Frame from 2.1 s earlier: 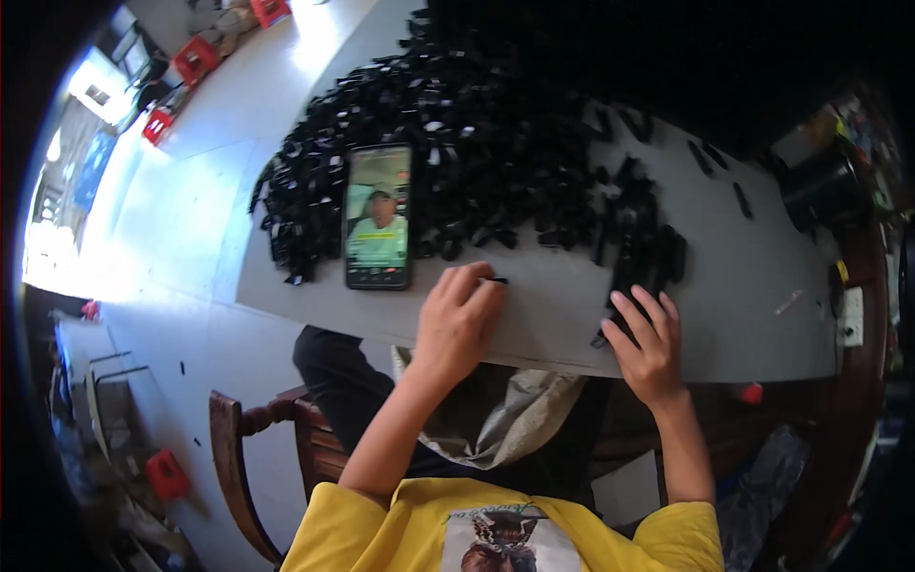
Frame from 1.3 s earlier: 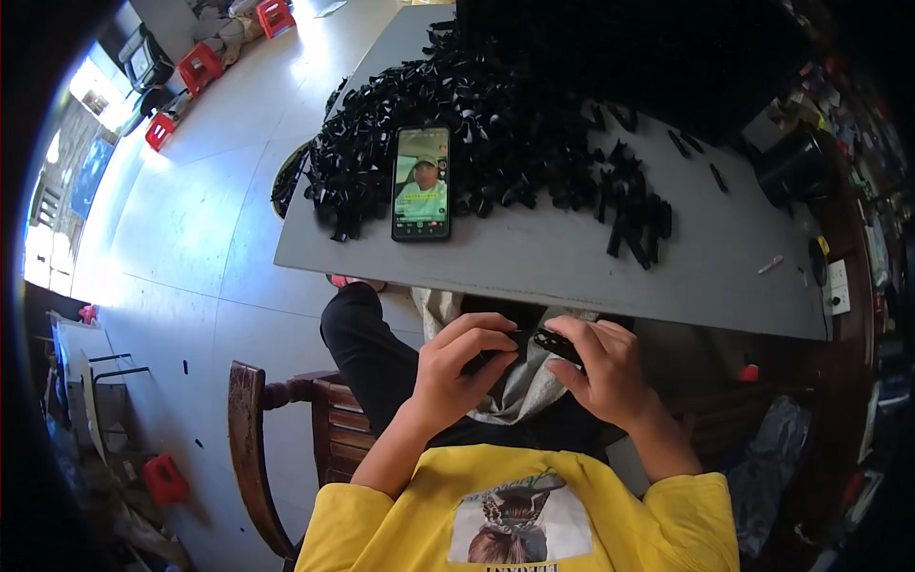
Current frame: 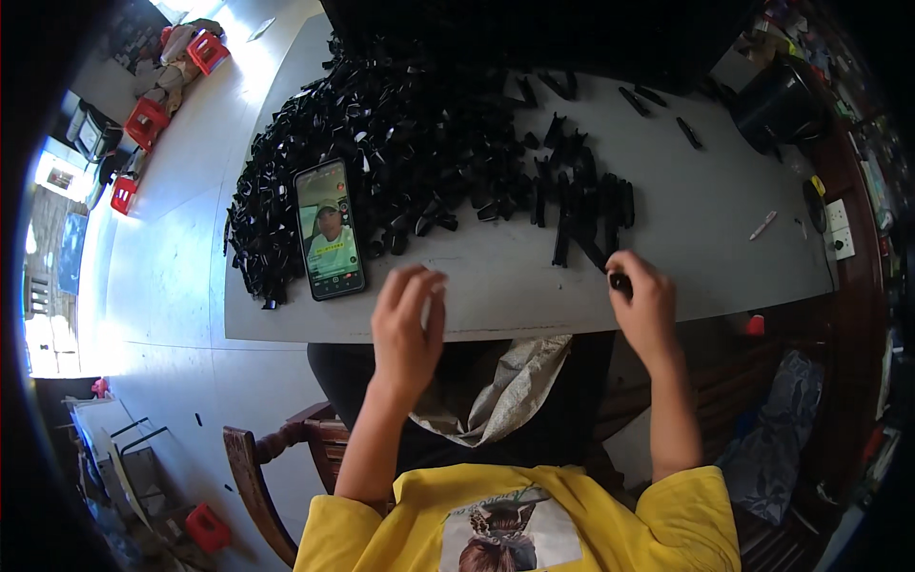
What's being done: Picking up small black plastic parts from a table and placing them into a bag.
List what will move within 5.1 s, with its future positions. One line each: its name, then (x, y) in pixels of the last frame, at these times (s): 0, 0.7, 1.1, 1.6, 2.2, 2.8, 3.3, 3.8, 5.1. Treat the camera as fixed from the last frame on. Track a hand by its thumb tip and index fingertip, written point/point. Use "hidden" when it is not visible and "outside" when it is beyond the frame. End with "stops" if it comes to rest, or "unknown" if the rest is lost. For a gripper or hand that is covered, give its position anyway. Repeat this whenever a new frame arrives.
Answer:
black plastic clip: (615, 277) (554, 289) (551, 279) (549, 289) (555, 294) (502, 387) (500, 390) (498, 392) hidden
small black plastic cap: hidden hidden hidden hidden (420, 235) (469, 373) hidden hidden hidden
black plastic clip: hidden (535, 241) (535, 241) (535, 241) (535, 241) (535, 241) (535, 241) (535, 241) (507, 385)
small black plastic cap: hidden hidden hidden hidden (446, 240) (446, 240) (446, 240) (446, 240) (475, 372)
left hand: (437, 298)/(445, 279) (433, 231)/(429, 223) (435, 234)/(436, 227) (448, 236)/(443, 229) (442, 272)/(443, 258) (470, 388)/(462, 351) (449, 415)/(526, 414) (482, 341)/(502, 336) (477, 386)/(473, 381)
right hand: (612, 286)/(608, 269) (573, 273)/(558, 262) (559, 273)/(554, 254) (537, 292)/(544, 274) (537, 300)/(543, 283) (509, 386)/(504, 355) (486, 450)/(474, 433) (507, 383)/(509, 372) (543, 383)/(514, 350)

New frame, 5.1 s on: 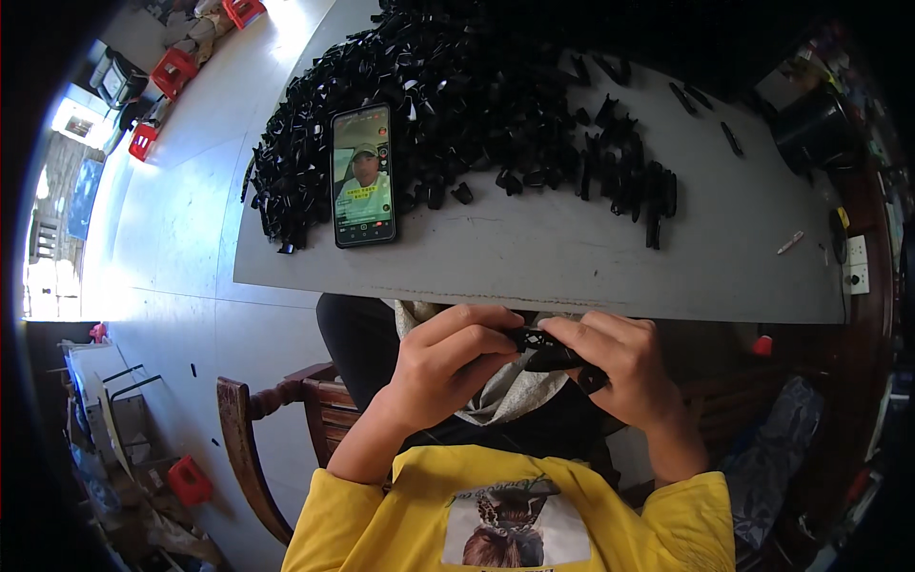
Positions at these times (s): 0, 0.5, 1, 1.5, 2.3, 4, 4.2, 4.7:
black plastic clip: (552, 352) (559, 361) (568, 366) (535, 394) hidden hidden hidden hidden
small black plastic cap: (512, 337) (520, 344) (526, 354) hidden hidden hidden hidden hidden
black plastic clip: (653, 229) (653, 229) (653, 229) (653, 229) (653, 229) hidden (529, 345) hidden
left hand: (507, 355)/(506, 348) (516, 359)/(516, 355) (522, 370)/(517, 366) (502, 375)/(559, 397) (478, 208)/(464, 188) (536, 392)/(570, 410) (524, 296)/(535, 268) (505, 251)/(516, 216)
right hand: (573, 362)/(551, 321) (572, 373)/(555, 329) (569, 386)/(564, 339) (536, 420)/(525, 395) (535, 362)/(533, 326) (501, 429)/(498, 408) (529, 368)/(531, 354) (670, 206)/(673, 178)

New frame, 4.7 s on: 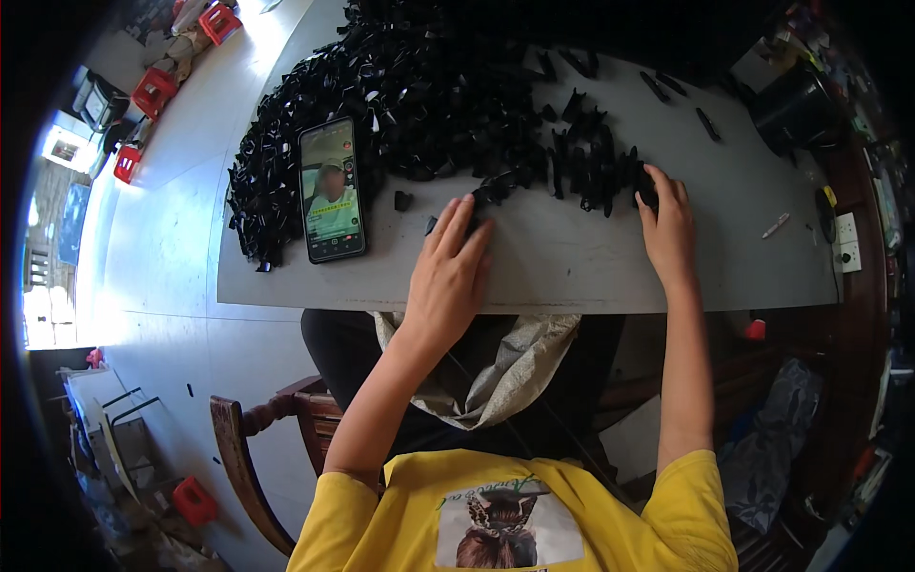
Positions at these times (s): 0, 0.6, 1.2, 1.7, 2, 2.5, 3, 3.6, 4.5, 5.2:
black plastic clip: (646, 186) (646, 239) (562, 279) (503, 345) (494, 360) (527, 346) hidden hidden hidden hidden
small black plastic cap: (472, 223) (476, 212) (467, 301) (475, 333) (466, 348) hidden hidden hidden hidden hidden
black plastic clip: hidden hidden (620, 217) (620, 217) (620, 217) (620, 217) (604, 271) (535, 333) (488, 421) hidden
small black plastic cap: hidden hidden (459, 222) (459, 222) (459, 222) (459, 222) (445, 249) (457, 318) hidden hidden
small black plastic cap: hidden hidden hidden hidden hidden hidden (471, 211) (471, 211) (471, 211) (471, 262)
left hand: (476, 255)/(485, 220) (481, 265)/(497, 235) (470, 320)/(467, 287) (481, 355)/(471, 317) (468, 357)/(489, 332) (493, 296)/(504, 286) (452, 251)/(440, 247) (465, 333)/(460, 318) (463, 362)/(519, 377) (474, 222)/(479, 199)
right hand: (646, 197)/(647, 168) (632, 246)/(645, 199) (572, 286)/(576, 268) (519, 356)/(529, 328) (517, 381)/(514, 347) (545, 340)/(545, 330) (598, 277)/(611, 257) (538, 347)/(536, 302) (502, 409)/(483, 394) (627, 206)/(594, 170)

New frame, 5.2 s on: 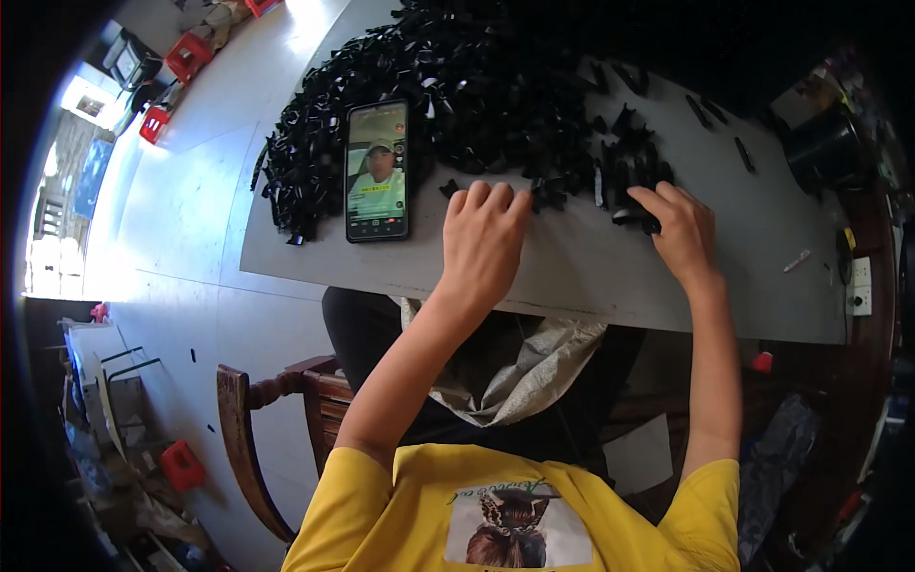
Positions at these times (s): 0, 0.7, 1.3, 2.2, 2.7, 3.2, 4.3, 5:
black plastic clip: (638, 216) (568, 351) (524, 423) hidden hidden hidden hidden hidden
small black plastic cap: (518, 258) (514, 321) hidden hidden hidden hidden hidden hidden
black plastic clip: hidden (599, 182) (599, 182) (622, 241) (588, 319) (581, 340) hidden hidden
small black plastic cap: (478, 201) (478, 201) (478, 201) (475, 237) (514, 305) (512, 336) hidden hidden
small black plastic cap: (449, 187) (449, 187) (449, 187) (449, 187) (449, 187) (449, 187) hidden (521, 317)
black plastic clip: hidden hidden hidden (601, 185) (601, 185) (601, 185) (603, 197) (559, 322)
left hand: (516, 220)/(524, 198) (501, 342)/(498, 332) (534, 366)/(566, 386) (487, 242)/(473, 236) (508, 325)/(505, 311) (518, 348)/(518, 332) (467, 197)/(454, 189) (504, 340)/(503, 328)
right hand: (661, 223)/(636, 184) (572, 368)/(565, 317) (543, 409)/(526, 389) (628, 263)/(633, 238) (593, 340)/(596, 318) (579, 351)/(574, 325) (594, 204)/(600, 190) (550, 347)/(555, 317)

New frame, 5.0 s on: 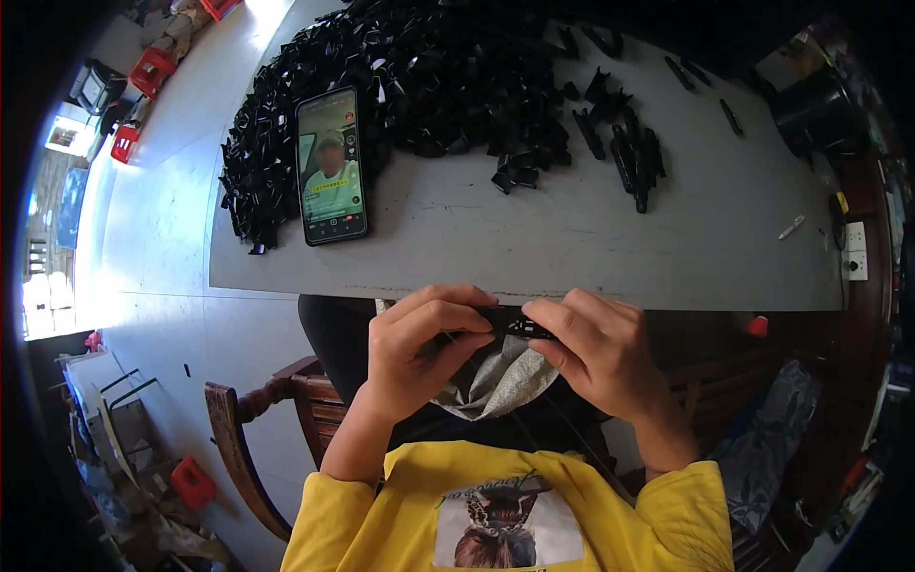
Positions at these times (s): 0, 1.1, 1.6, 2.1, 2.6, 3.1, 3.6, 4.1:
black plastic clip: (589, 136) (591, 138) (604, 149) (567, 233) (560, 285) (534, 348) (527, 369) (517, 395)
small black plastic cap: (505, 180) hidden (503, 177) (495, 234) (486, 302) (494, 333) (481, 365) hidden
left hand: (479, 339)/(476, 328) (497, 208)/(507, 192) (492, 204)/(501, 183) (498, 231)/(498, 213) (499, 304)/(499, 290) (492, 348)/(486, 339) (499, 370)/(505, 349) (494, 344)/(527, 324)
right hand: (530, 343)/(533, 311) (612, 137)/(591, 121) (604, 156)/(605, 137) (573, 231)/(575, 220) (557, 272)/(562, 252) (542, 351)/(546, 312) (536, 373)/(538, 336) (510, 387)/(513, 365)

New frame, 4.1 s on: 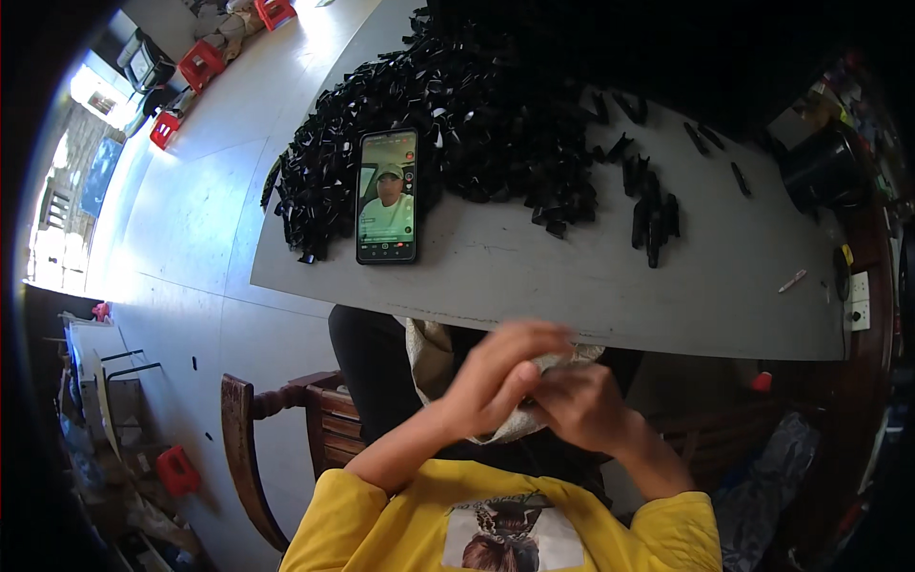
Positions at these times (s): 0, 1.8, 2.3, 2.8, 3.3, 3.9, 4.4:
left hand: (521, 361)/(548, 351) (462, 286)/(458, 276) (463, 269)/(462, 258) (370, 258)/(365, 247) (468, 272)/(466, 262) (479, 279)/(479, 267) (484, 281)/(483, 268)
right hand: (525, 409)/(531, 388) (592, 275)/(603, 270) (594, 274)/(607, 268) stops

